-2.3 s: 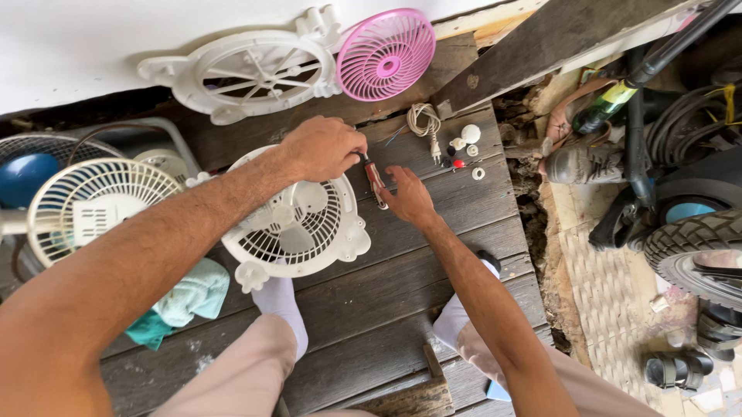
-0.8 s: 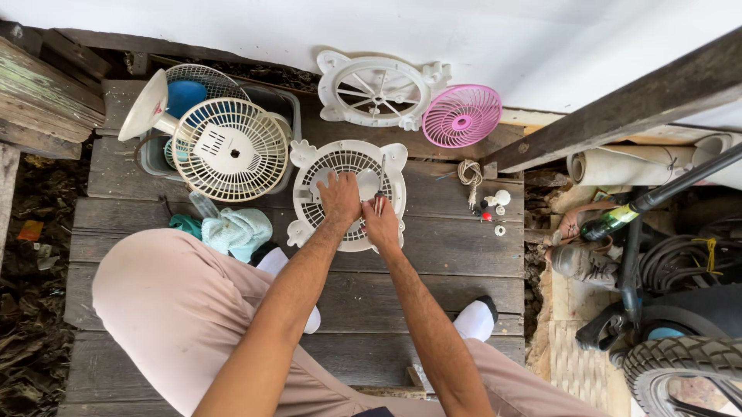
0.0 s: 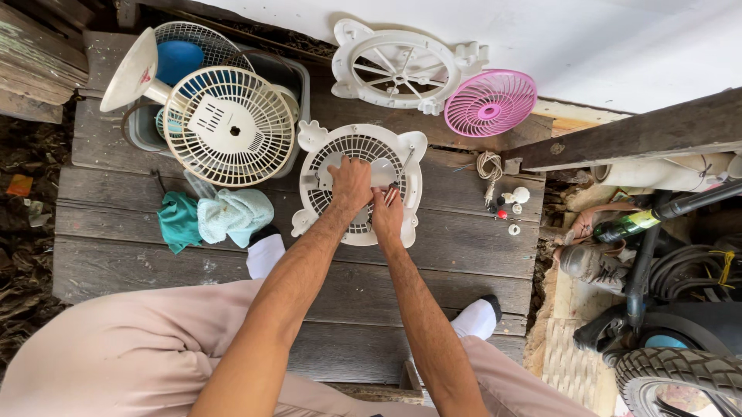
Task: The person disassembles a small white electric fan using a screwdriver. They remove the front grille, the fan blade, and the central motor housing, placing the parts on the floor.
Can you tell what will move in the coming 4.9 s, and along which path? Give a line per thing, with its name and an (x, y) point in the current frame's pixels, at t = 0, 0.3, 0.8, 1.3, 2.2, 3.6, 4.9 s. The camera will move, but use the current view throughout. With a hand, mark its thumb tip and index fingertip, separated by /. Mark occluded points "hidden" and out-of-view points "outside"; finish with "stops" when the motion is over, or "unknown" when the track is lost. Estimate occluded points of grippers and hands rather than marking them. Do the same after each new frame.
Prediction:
red and black handled screwdriver: (388, 196) (384, 197) (382, 191) (424, 184) (506, 224) (472, 214) (449, 199)
translucent three-blade fan propeller: (362, 180) (362, 182) (354, 160) (376, 176) (473, 191) (468, 184) (469, 182)
white fan grille housing with animal ears: (359, 184) (365, 189) (358, 190) (375, 194) stops
left hand: (371, 192)/(360, 176) (367, 196)/(361, 184) (365, 182)/(352, 153) (381, 192)/(377, 135) (429, 221)/(427, 172) (381, 199)/(381, 184) (356, 223)/(356, 173)
right hand: (377, 189)/(375, 192) (374, 193)/(380, 192) (370, 194)/(376, 192) (409, 182)/(401, 170) (485, 218)/(480, 214) (463, 201)/(463, 200) (431, 205)/(435, 204)

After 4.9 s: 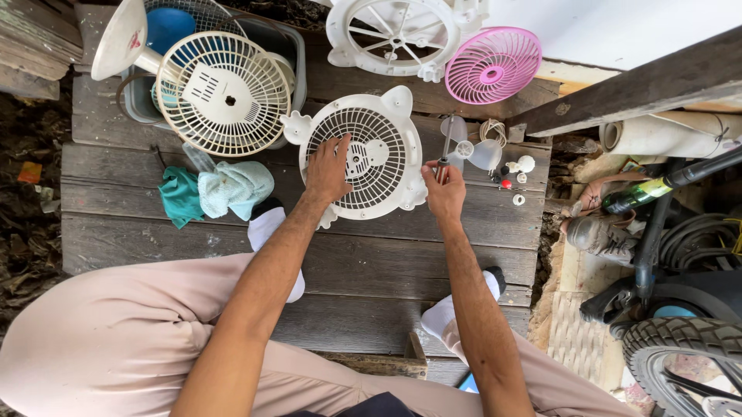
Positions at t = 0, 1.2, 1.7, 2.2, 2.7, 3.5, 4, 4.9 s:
red and black handled screwdriver: (443, 163) (447, 175) (417, 176) (413, 167) (416, 164) (412, 166) stops
left hand: (348, 189)/(347, 136) (361, 181)/(359, 143) (385, 182)/(380, 142) (392, 179)/(380, 142) (394, 181)/(381, 143) (396, 181)/(383, 145) (395, 185)/(383, 148) (393, 186)/(385, 148)
right hand: (424, 169)/(428, 168) (436, 191)/(445, 179) (416, 185)/(419, 171) (417, 176)/(417, 168) (418, 172)/(419, 165) (412, 169)/(413, 169) (407, 166)/(413, 173) (415, 181)/(411, 167)

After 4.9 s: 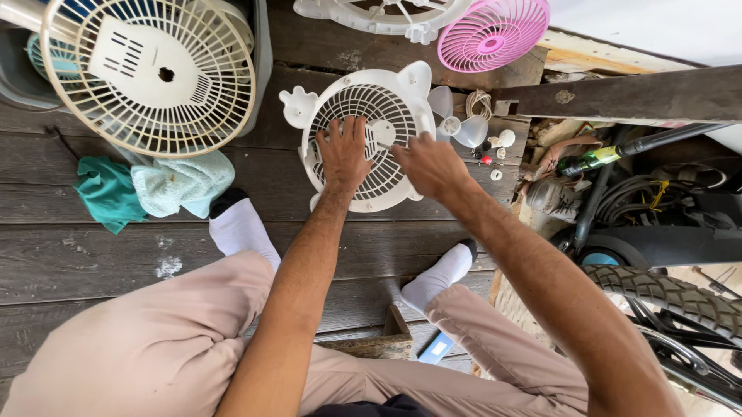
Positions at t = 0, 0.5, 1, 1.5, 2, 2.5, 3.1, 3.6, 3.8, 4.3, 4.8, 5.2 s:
right hand: (405, 162)/(400, 146) (400, 140)/(418, 153) (403, 153)/(396, 140) (397, 158)/(396, 133) (390, 158)/(399, 147) (396, 145)/(396, 124) (390, 140)/(402, 147) (401, 147)/(386, 129) (391, 145)/(403, 122) (388, 157)/(395, 120) (380, 151)/(378, 110) (395, 153)/(371, 108)

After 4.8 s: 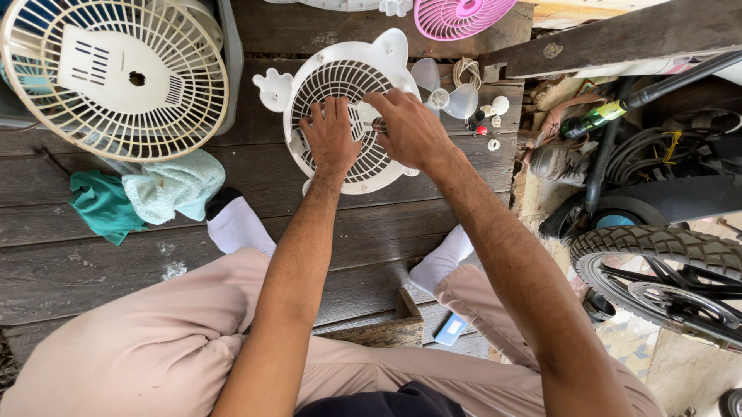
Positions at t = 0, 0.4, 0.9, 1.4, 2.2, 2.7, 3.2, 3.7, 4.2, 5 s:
red and black handled screwdriver: (379, 125) (375, 125) (382, 123) (385, 126) (385, 124) (383, 126) (381, 123) (381, 125) (401, 130) (448, 128)
left hand: (356, 144)/(344, 102) (359, 143)/(343, 100) (360, 142)/(347, 100) (360, 144)/(346, 101) (359, 143)/(345, 101) (363, 140)/(345, 100) (358, 138)/(345, 97) (355, 142)/(342, 99) (357, 144)/(342, 98) (363, 136)/(349, 87)
right hand: (363, 130)/(354, 85) (381, 130)/(350, 86) (381, 125)/(375, 86) (384, 128)/(382, 92) (370, 129)/(388, 84) (365, 135)/(382, 88) (372, 135)/(390, 97) (386, 130)/(392, 109) (411, 146)/(408, 118) (450, 146)/(463, 114)

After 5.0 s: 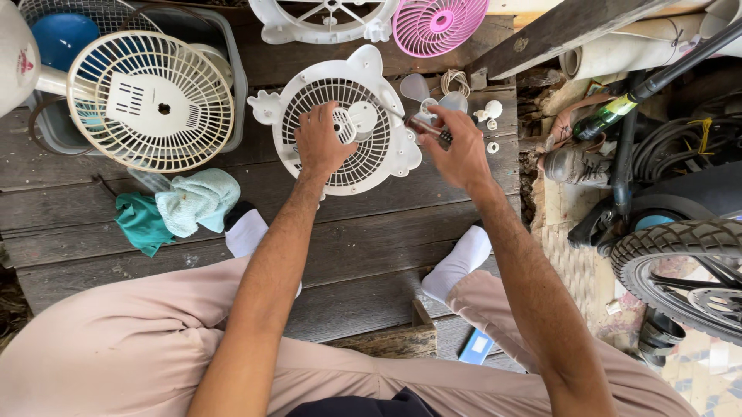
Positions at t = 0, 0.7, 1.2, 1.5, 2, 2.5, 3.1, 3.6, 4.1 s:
red and black handled screwdriver: (417, 124) (411, 125) (404, 129) (402, 132) hidden hidden hidden hidden hidden
white slotted motor cover: (349, 122) (317, 103) (315, 114) (324, 122) (344, 129) (407, 100) (557, 68) (706, 0) outside
left hand: (353, 146)/(335, 105) (335, 131)/(299, 84) (334, 138)/(298, 97) (341, 147)/(307, 104) (357, 156)/(328, 109) (420, 137)/(399, 65) (550, 135)/outside (679, 55)/(676, 42) (740, 45)/outside
right hand: (422, 140)/(429, 110) (404, 127)/(410, 120) (398, 130)/(404, 128) (395, 136)/(404, 135) (403, 135)/(401, 133) (437, 126)/(422, 115) (597, 74)/(558, 88) (739, 50)/(679, 43) outside/(736, 26)

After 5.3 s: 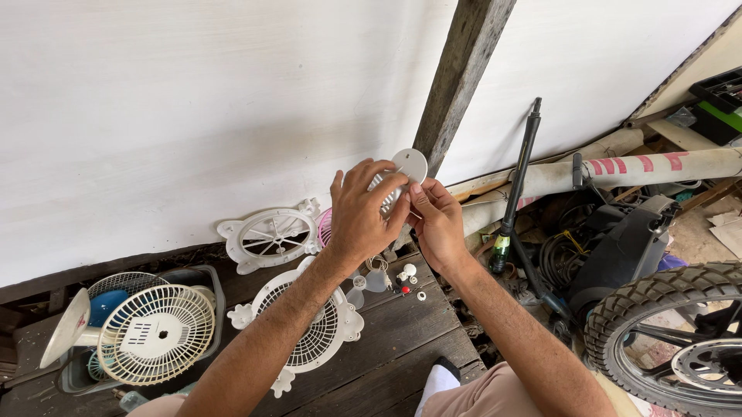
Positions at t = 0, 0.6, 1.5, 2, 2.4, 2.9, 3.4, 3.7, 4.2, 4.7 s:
white slotted motor cover: (394, 183) (399, 194) (404, 192) (406, 194) (405, 195) (400, 196) (397, 197) (399, 197) (399, 201) (395, 208)
left hand: (406, 200)/(402, 184) (400, 190)/(401, 181) (406, 191)/(405, 183) (405, 191)/(405, 184) (408, 196)/(402, 188) (401, 191)/(398, 185) (400, 193)/(395, 187) (400, 189)/(397, 182) (406, 197)/(395, 193) (398, 202)/(386, 203)
right hand: (418, 186)/(407, 183) (415, 192)/(411, 185) (414, 196)/(414, 188) (415, 195)/(414, 188) (412, 199)/(412, 189) (409, 201)/(408, 194) (404, 202)/(403, 196) (408, 198)/(408, 192) (409, 202)/(407, 196) (402, 207)/(401, 202)

